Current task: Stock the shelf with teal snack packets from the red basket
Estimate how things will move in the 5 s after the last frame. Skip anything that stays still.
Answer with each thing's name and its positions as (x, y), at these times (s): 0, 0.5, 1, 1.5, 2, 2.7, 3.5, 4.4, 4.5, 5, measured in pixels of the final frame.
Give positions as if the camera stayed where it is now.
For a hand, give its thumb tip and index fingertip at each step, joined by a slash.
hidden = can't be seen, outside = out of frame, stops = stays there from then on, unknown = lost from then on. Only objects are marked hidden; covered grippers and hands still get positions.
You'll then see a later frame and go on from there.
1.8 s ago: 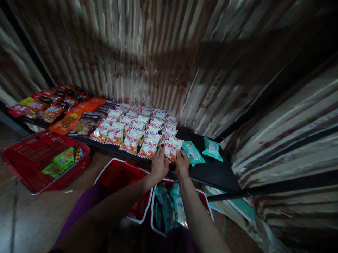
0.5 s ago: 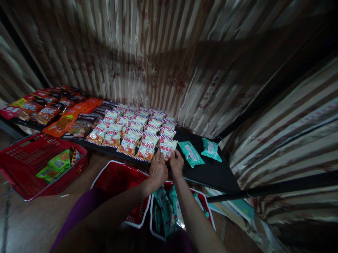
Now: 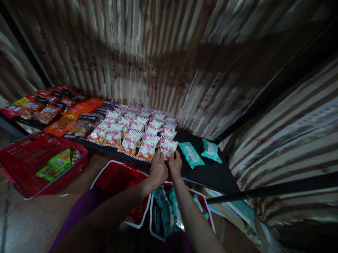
left hand: (164, 166)/(163, 153) (163, 166)/(162, 153) (157, 165)/(162, 154) (153, 159)/(151, 147) (151, 158)/(149, 146) (141, 155)/(140, 144) (136, 151)/(134, 140) (135, 152)/(133, 141) (134, 152)/(133, 141) (120, 138)/(115, 130)
right hand: (173, 152)/(174, 148) (172, 152)/(172, 148) (172, 152)/(180, 148) (160, 154)/(167, 144) (161, 153)/(167, 144) (160, 153)/(166, 143) (147, 155)/(150, 145) stops

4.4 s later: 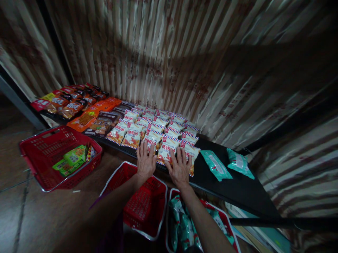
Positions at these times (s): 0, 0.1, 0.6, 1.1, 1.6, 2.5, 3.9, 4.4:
left hand: (154, 156)/(153, 144) (154, 156)/(153, 144) (139, 139)/(135, 130) (136, 139)/(132, 130) (143, 141)/(141, 132) (150, 147)/(149, 135) (151, 146)/(149, 134) (148, 144)/(145, 132)

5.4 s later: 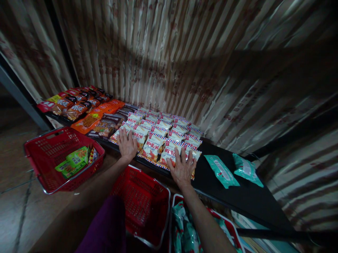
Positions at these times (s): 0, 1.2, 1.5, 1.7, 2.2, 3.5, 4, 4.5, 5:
left hand: (135, 139)/(131, 131) (126, 132)/(121, 125) (128, 129)/(124, 121) (129, 131)/(125, 123) (135, 138)/(134, 128) (144, 161)/(149, 149) (147, 160)/(153, 150) (151, 157)/(152, 143) (151, 156)/(153, 143)

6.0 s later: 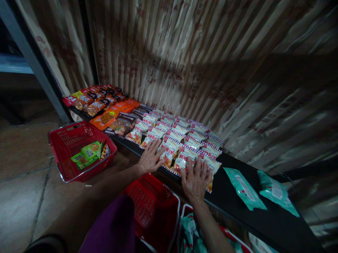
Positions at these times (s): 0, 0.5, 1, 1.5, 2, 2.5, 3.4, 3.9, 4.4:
left hand: (164, 162)/(166, 148) (120, 123)/(118, 115) (121, 119)/(119, 114) (125, 119)/(124, 113) (126, 119)/(125, 114) (126, 119)/(126, 115) (126, 118)/(126, 115) (120, 121)/(121, 118) (158, 178)/(164, 176)
right hand: (183, 169)/(189, 158) (141, 138)/(144, 127) (127, 119)/(131, 118) (125, 121)/(128, 120) (124, 128)/(129, 120) (129, 121)/(131, 117) (131, 135)/(124, 122) (146, 169)/(137, 156) (163, 209)/(158, 193)

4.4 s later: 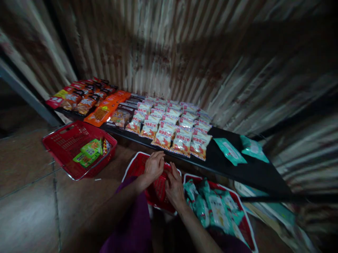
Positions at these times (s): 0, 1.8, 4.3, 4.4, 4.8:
left hand: (161, 158)/(165, 156) (192, 216)/(194, 220) (194, 154)/(194, 143) (197, 153)/(196, 142) (195, 153)/(193, 141)

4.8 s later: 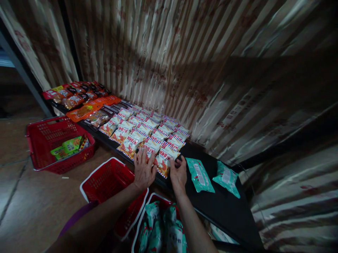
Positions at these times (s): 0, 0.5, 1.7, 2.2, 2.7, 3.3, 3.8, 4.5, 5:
left hand: (155, 165)/(155, 152) (153, 162)/(155, 149) (152, 156)/(153, 145) (151, 155)/(154, 146) (151, 156)/(154, 146) (152, 159)/(153, 147) (128, 152)/(125, 142) (130, 148)/(129, 138) (134, 149)/(132, 139)
right hand: (172, 158)/(182, 156) (169, 160)/(180, 153) (164, 160)/(165, 153) (165, 162)/(165, 154) (165, 162)/(165, 154) (161, 162)/(166, 152) (149, 153)/(152, 143) stops

